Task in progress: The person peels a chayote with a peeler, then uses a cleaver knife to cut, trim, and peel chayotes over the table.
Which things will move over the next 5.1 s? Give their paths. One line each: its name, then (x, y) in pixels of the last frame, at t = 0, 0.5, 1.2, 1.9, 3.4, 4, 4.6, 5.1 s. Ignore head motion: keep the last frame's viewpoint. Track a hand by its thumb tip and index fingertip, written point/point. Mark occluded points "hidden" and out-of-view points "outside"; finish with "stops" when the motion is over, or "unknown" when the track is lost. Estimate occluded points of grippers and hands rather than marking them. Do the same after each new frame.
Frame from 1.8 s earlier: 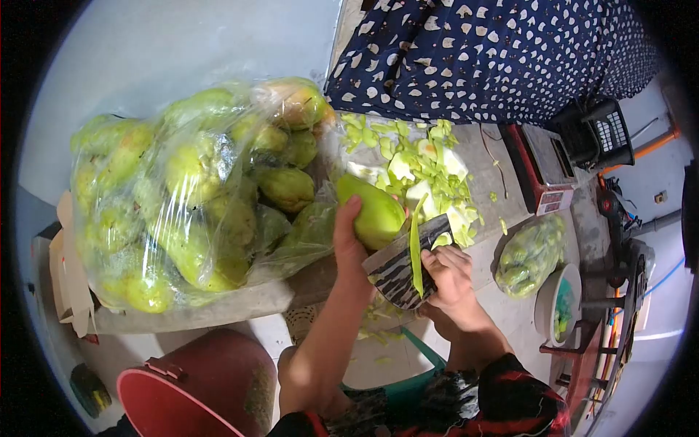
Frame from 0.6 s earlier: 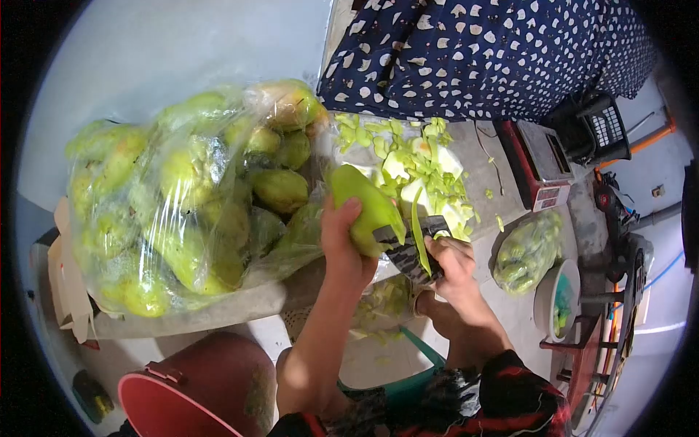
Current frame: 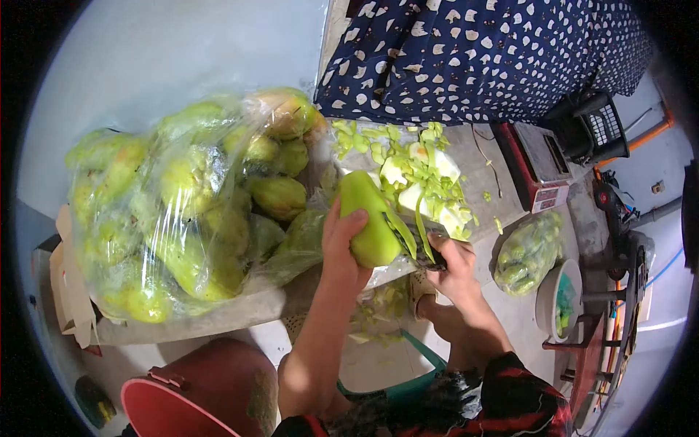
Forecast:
green chayote: (369, 219) (385, 225) (381, 221) hidden (390, 226) (379, 223) (371, 230) (409, 245)
cleaver knife with black patterned blade: (416, 245) (419, 246) (460, 190) (397, 272) (414, 250) (435, 196) (425, 198) (418, 207)
left hand: (356, 211)/(362, 185) (376, 226)/(388, 194) (354, 204)/(377, 190) unknown
right hand: (424, 257)/(430, 236) (425, 263)/(434, 242) (456, 221)/(465, 221) (412, 265)/(418, 263) (428, 256)/(433, 233) (445, 222)/(448, 216) (442, 226)/(437, 195) (441, 231)/(428, 191)

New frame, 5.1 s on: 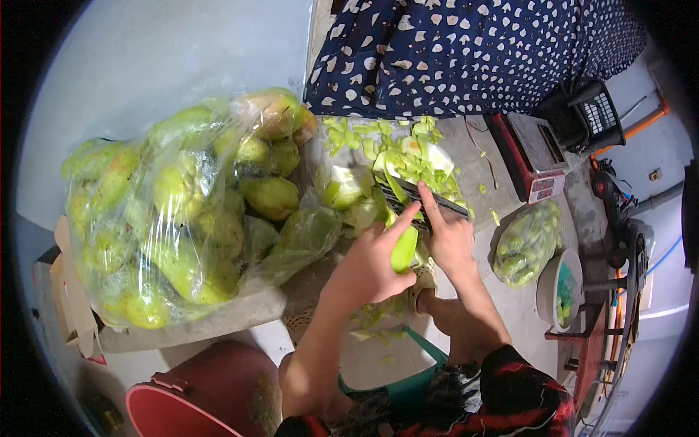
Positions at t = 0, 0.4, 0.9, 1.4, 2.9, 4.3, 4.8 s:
green chayote: (402, 240) (387, 230) (379, 222) (376, 219) (388, 230) (352, 211) (376, 217)
cleaver knife with black patterned blade: (411, 202) (428, 214) (430, 224) (398, 263) (420, 224) (405, 234) (407, 247)
left hand: (409, 274)/(415, 203) (389, 255)/(395, 192) (361, 203)/(377, 195) (356, 206)/(372, 200) (388, 223)/(390, 200) (333, 199)/(350, 185) (364, 210)/(374, 191)
right hand: (436, 225)/(420, 186) (445, 236)/(438, 195) (443, 240)/(443, 220) (413, 268)/(407, 245) (431, 243)/(429, 216) (409, 254)/(416, 218) (416, 259)/(418, 227)

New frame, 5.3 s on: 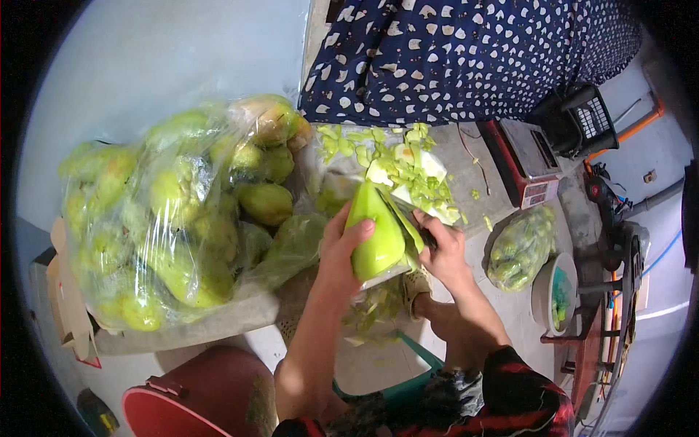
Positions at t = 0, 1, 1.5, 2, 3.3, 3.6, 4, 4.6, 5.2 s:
green chayote: (375, 232) (343, 221) (346, 219) (348, 224) (364, 232) (365, 234) (361, 230) (347, 224) (338, 224)
cleaver knife with black patterned blade: (408, 223) (397, 244) (376, 270) (401, 240) (399, 227) (404, 201) (395, 230) (380, 268) (383, 251)
left hand: (371, 225)/(374, 199) (317, 203)/(345, 196) (331, 207)/(339, 199) (337, 211)/(339, 189) (356, 225)/(355, 191) (356, 228)/(364, 194) (355, 223)/(358, 191) (319, 209)/(349, 201) (323, 217)/(327, 200)
right hand: (421, 240)/(417, 215) (406, 248)/(407, 225) (395, 271)/(386, 248) (407, 252)/(404, 228) (411, 240)/(407, 215) (417, 227)/(413, 206) (414, 240)/(407, 215) (399, 265)/(393, 244) (398, 263)/(393, 235)

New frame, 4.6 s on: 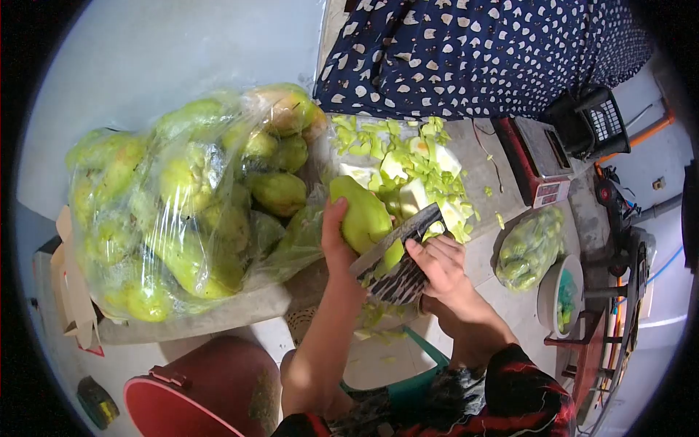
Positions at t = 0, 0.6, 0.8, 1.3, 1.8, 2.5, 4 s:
cleaver knife with black patterned blade: (395, 262) (398, 245) (404, 243) (395, 256) (406, 235) (416, 228) (390, 252)
left hand: (335, 199)/(366, 192) (339, 208)/(343, 191) (341, 209)/(341, 186) (332, 206)/(335, 192) (333, 206)/(337, 181) (352, 211)/(359, 173) (326, 196)/(355, 193)
right hand: (414, 260)/(410, 237) (412, 257)/(409, 228) (413, 256)/(415, 226) (409, 262)/(406, 235) (413, 249)/(416, 220) (423, 244)/(421, 220) (409, 253)/(404, 233)

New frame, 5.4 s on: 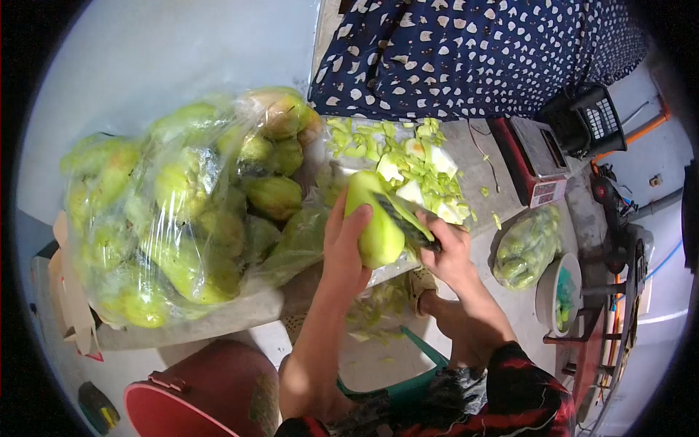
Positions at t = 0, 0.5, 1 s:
cleaver knife with black patterned blade: (407, 222) (416, 199) (417, 198)
left hand: (358, 205)/(362, 183) (367, 210)/(378, 190) (364, 211)/(375, 191)
right hand: (423, 243)/(420, 216) (428, 224)/(427, 208) (429, 221)/(427, 202)

